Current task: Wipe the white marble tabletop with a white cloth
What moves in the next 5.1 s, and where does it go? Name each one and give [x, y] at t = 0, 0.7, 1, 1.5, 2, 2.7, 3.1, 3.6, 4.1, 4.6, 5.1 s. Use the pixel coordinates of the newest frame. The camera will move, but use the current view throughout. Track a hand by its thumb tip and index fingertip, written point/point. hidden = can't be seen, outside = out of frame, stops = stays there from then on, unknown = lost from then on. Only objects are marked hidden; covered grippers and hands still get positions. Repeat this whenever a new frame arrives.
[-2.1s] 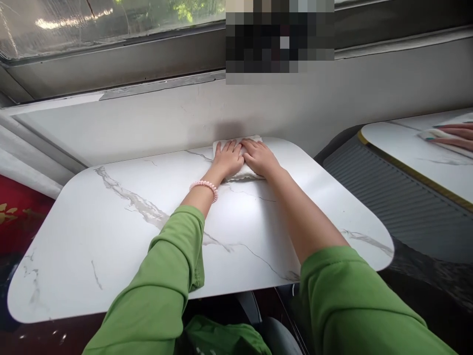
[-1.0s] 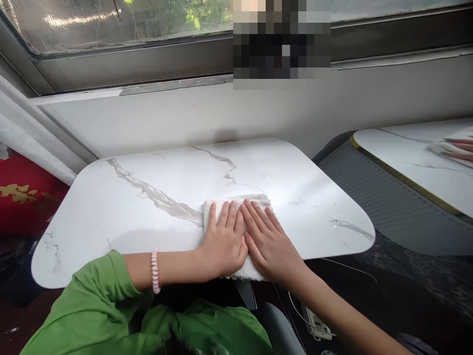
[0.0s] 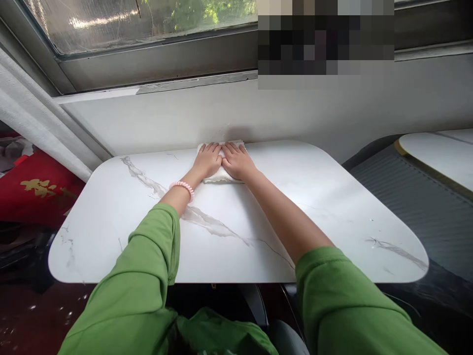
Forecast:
folded white cloth: [222, 163] [222, 180] [214, 225] [206, 238] [185, 169] [183, 190] [167, 252] [157, 186] [159, 167] [155, 179] [117, 245]
left hand: [218, 155]/[221, 146] [221, 176]/[221, 162] [212, 219]/[214, 198] [204, 229]/[205, 206] [179, 163]/[183, 153] [179, 183]/[185, 170] [160, 245]/[168, 220] [151, 180]/[156, 168] [153, 162]/[159, 154] [148, 175]/[155, 164] [107, 239]/[118, 217]
right hand: [223, 157]/[221, 145] [223, 177]/[222, 162] [214, 222]/[213, 195] [206, 227]/[199, 202] [185, 163]/[184, 152] [186, 181]/[186, 168] [167, 245]/[163, 217] [155, 181]/[155, 167] [157, 162]/[158, 151] [152, 176]/[155, 162] [107, 244]/[115, 217]

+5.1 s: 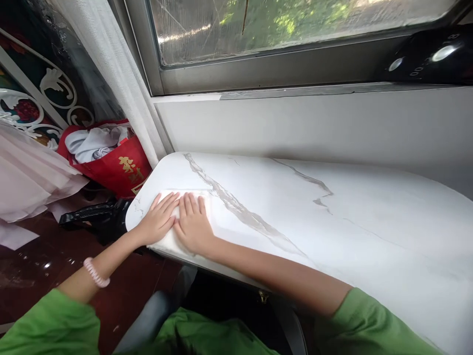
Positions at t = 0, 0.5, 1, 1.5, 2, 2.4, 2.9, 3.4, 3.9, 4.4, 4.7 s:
folded white cloth: [180, 223] [162, 201] [182, 164] [184, 164] [167, 187] [158, 222] [183, 201] [215, 164] [218, 188] [229, 239] [239, 208]
left hand: [173, 215]/[183, 199] [159, 196]/[166, 185] [180, 160]/[185, 154] [182, 160]/[187, 153] [167, 180]/[173, 171] [151, 221]/[159, 203] [181, 195]/[187, 183] [213, 159]/[218, 152] [215, 182]/[221, 171] [228, 235]/[234, 213] [241, 202]/[244, 186]
right hand: [174, 219]/[180, 198] [158, 199]/[163, 183] [179, 160]/[185, 152] [182, 160]/[187, 150] [166, 182]/[173, 170] [151, 225]/[156, 202] [185, 194]/[186, 180] [217, 158]/[220, 149] [219, 182]/[222, 168] [231, 234]/[227, 210] [243, 196]/[240, 180]

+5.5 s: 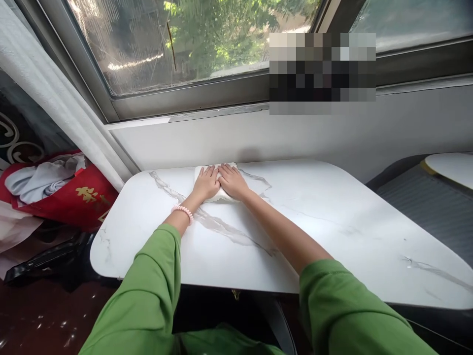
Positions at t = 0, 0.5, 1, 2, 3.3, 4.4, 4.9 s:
folded white cloth: [218, 182] [235, 213] [259, 256] [265, 188] [295, 188] [349, 248] [387, 259]
left hand: [216, 179]/[217, 169] [235, 210]/[235, 194] [267, 253]/[262, 226] [268, 184]/[263, 171] [299, 185]/[295, 172] [367, 249]/[348, 219] [412, 263]/[387, 233]
right hand: [221, 176]/[218, 167] [239, 206]/[234, 191] [266, 247]/[261, 220] [271, 182]/[263, 171] [300, 181]/[290, 170] [361, 239]/[336, 212] [396, 247]/[370, 218]

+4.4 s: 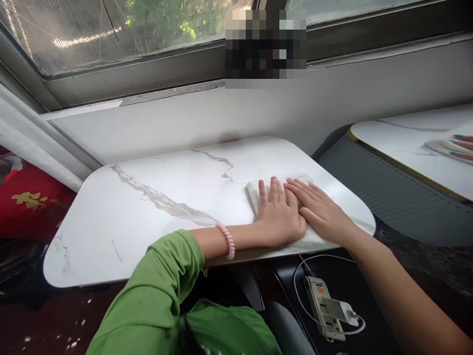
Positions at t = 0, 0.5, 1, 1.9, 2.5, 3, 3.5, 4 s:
folded white cloth: [290, 213] [317, 216] [289, 160] [287, 159] [314, 214] [278, 185] [246, 149] [251, 176]
left hand: [301, 212]/[289, 188] [331, 216]/[317, 195] [297, 156]/[292, 143] [294, 156]/[289, 144] unknown
right hand: [299, 204]/[281, 184] [322, 206]/[305, 185] [295, 152]/[281, 144] [294, 153]/[281, 143] [324, 211]/[309, 185] [286, 177]/[274, 162] [249, 143]/[243, 135] [255, 171]/[248, 159]

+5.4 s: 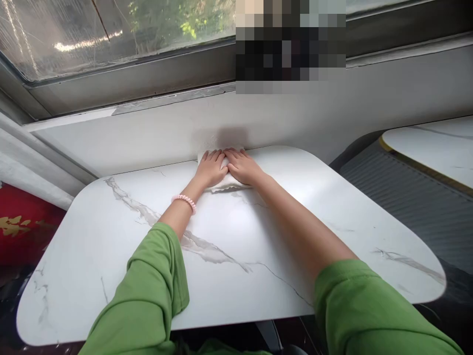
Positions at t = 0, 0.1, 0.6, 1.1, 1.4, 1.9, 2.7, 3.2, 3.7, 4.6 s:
folded white cloth: [225, 170] [225, 171] [239, 226] [228, 270] [204, 222] [189, 179] [191, 204] [185, 310] [161, 209] [156, 196]
left hand: [225, 165]/[225, 153] [225, 167]/[225, 154] [245, 224]/[237, 200] [236, 264]/[228, 230] [202, 216]/[201, 198] [183, 175]/[187, 165] [187, 200]/[190, 186] [184, 301]/[186, 264] [155, 202]/[159, 189] [150, 191]/[156, 180]
right hand: [229, 163]/[222, 152] [229, 165]/[223, 153] [245, 221]/[232, 195] [236, 257]/[223, 228] [207, 211]/[198, 196] [189, 174]/[186, 163] [192, 198]/[191, 182] [185, 302]/[179, 256] [161, 205]/[159, 190] [155, 193]/[155, 181]

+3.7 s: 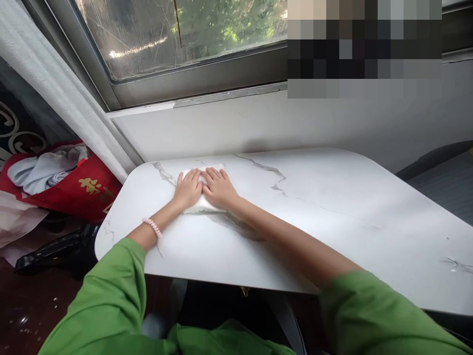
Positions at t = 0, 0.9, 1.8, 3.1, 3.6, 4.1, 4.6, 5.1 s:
folded white cloth: [202, 189] [197, 178] [170, 206] [138, 240] [131, 236] [149, 180] [151, 182] [141, 213]
left hand: [199, 181]/[202, 172] [194, 172]/[199, 165] [167, 201]/[169, 187] [135, 233]/[141, 213] [125, 229]/[131, 211] [147, 175]/[151, 168] [149, 177]/[154, 168] [139, 204]/[145, 192]
right hand: [204, 184]/[202, 173] [198, 175]/[197, 165] [168, 204]/[166, 189] [133, 241]/[138, 215] [122, 239]/[127, 214] [146, 178]/[151, 166] [149, 180]/[152, 169] [137, 211]/[143, 193]

